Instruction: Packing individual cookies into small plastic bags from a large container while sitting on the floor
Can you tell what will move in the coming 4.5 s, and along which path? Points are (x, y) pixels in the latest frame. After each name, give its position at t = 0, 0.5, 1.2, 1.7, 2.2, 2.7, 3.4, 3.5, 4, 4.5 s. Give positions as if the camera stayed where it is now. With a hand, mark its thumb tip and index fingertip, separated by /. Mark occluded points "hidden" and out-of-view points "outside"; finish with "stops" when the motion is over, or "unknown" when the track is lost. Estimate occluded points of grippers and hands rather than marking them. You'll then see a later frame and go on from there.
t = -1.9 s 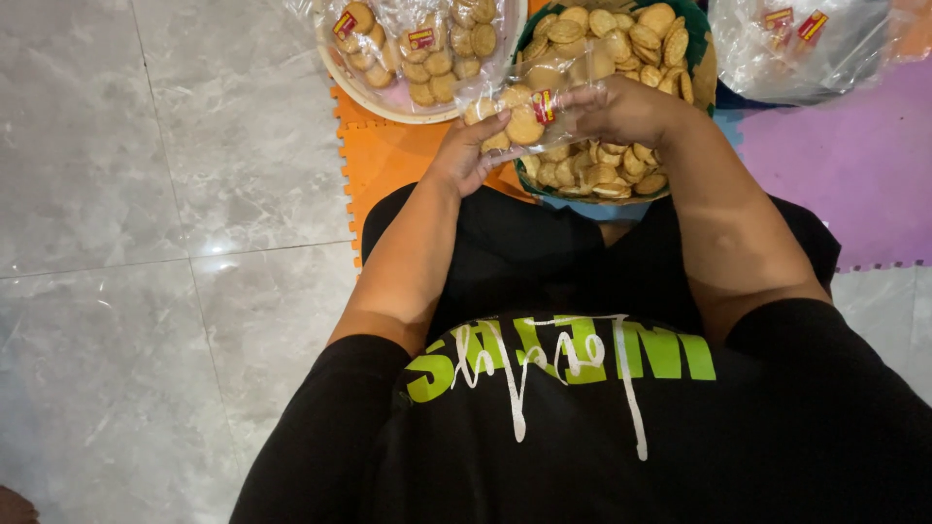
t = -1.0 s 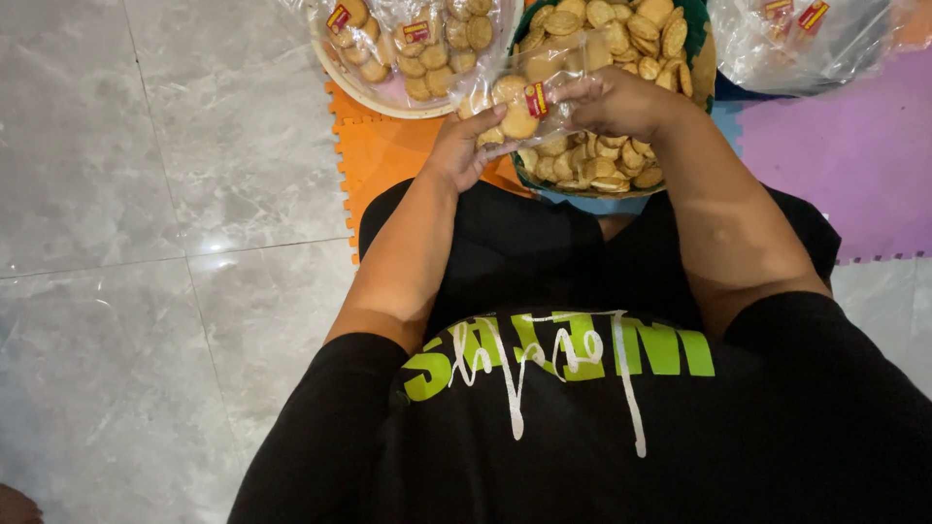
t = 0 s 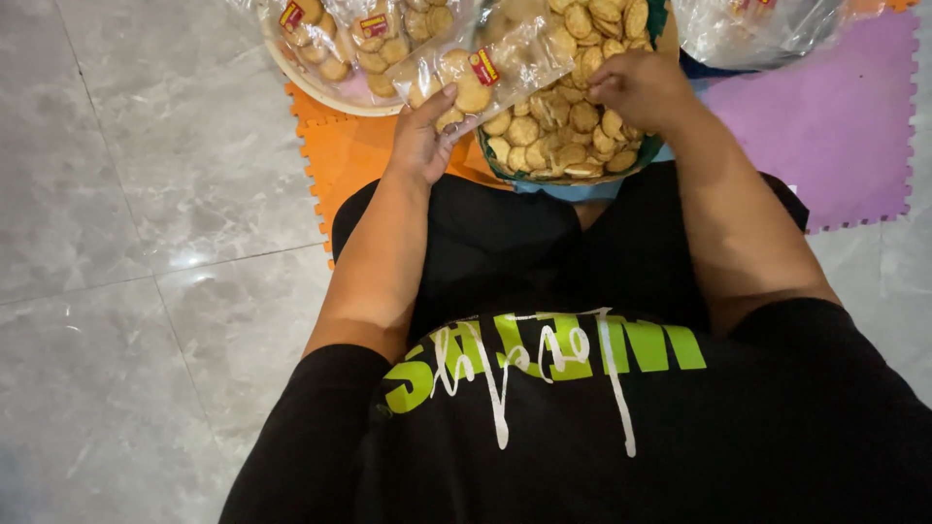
clear cookie bag with red label: (481, 76) (478, 79) (477, 79) (488, 77) (497, 86) stops
round golden cookie: hidden hidden hidden (582, 22) (568, 43) (545, 67) (524, 72) (519, 73) (506, 78) (507, 78)
left hand: (447, 94)/(454, 89) (445, 98)/(452, 91) (446, 97)/(452, 88) (452, 98)/(456, 90) (458, 103)/(461, 93) (462, 104)/(462, 94) (466, 106)/(467, 95) (466, 106)/(467, 95) (472, 108)/(474, 102) (474, 108)/(480, 107)
right hand: (598, 98)/(594, 86) (512, 146)/(515, 127) (533, 126)/(522, 118) (590, 39)/(604, 3) (578, 47)/(579, 13) (569, 66)/(569, 46) (556, 76)/(543, 64) (554, 78)/(541, 66) (535, 97)/(526, 69) (538, 87)/(532, 62)

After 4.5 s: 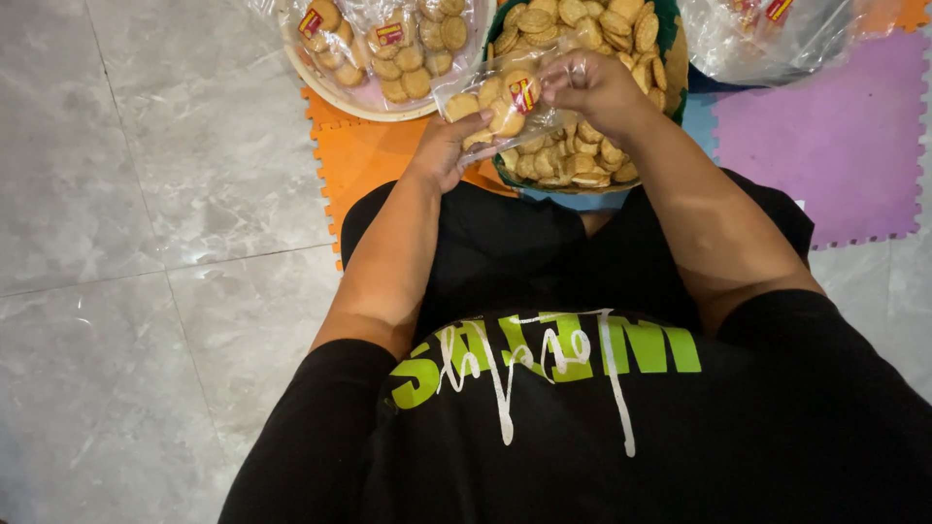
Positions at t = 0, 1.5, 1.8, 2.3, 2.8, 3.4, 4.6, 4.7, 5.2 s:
clear cookie bag with red label: (513, 98) (496, 85) (493, 83) (494, 84) (500, 89) (505, 95) (509, 94) stops
round golden cookie: hidden hidden hidden (591, 64) (589, 47) (563, 87) (552, 85) (546, 98) (538, 96)
left hand: (485, 116)/(491, 115) (462, 103)/(468, 101) (459, 103)/(466, 100) (458, 111)/(466, 105) (464, 109)/(472, 108) (470, 112)/(473, 106) (480, 116)/(483, 108) (481, 117)/(485, 109) (450, 88)/(487, 86)
right hand: (549, 97)/(543, 72) (549, 141)/(553, 133) (569, 141)/(553, 138) (599, 67)/(602, 54) (604, 49)/(610, 30) (579, 73)/(567, 63) (563, 83)/(563, 79) (565, 83)/(561, 88) (562, 89)/(558, 79)

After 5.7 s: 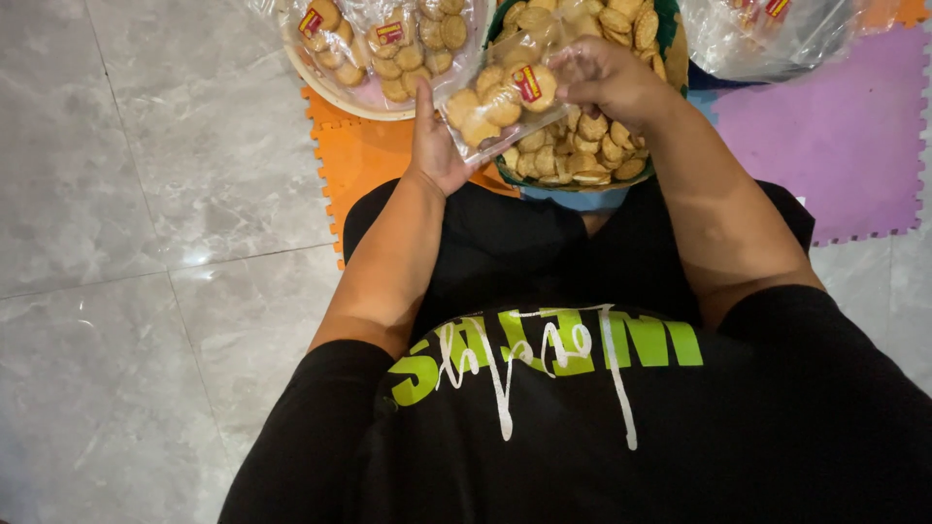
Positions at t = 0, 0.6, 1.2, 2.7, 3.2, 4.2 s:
clear cookie bag with red label: (510, 96) (539, 143) (544, 142) (554, 154) (547, 144) (546, 145)
round golden cookie: (536, 87) (548, 129) (547, 127) (552, 142) (547, 135) (546, 137)
left hand: (418, 83)/(489, 79) (538, 145)/(545, 138) (519, 104)/(531, 98) (514, 113)/(516, 110) (498, 104)/(506, 102) (497, 108)/(504, 102)
right hand: (564, 93)/(554, 66) (579, 99)/(564, 75) (547, 79)/(544, 70) (533, 106)/(535, 97) (546, 84)/(547, 82) (553, 77)/(553, 80)

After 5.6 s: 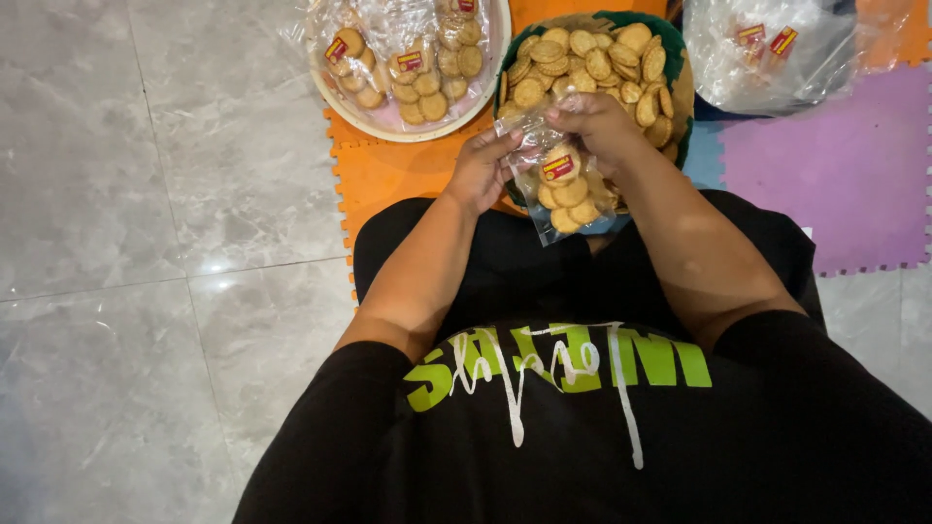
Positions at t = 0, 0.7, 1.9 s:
left hand: (514, 138)/(522, 131) (523, 133)/(529, 130) (508, 112)/(512, 118)
right hand: (553, 115)/(550, 114) (549, 118)/(546, 109) (579, 94)/(582, 96)

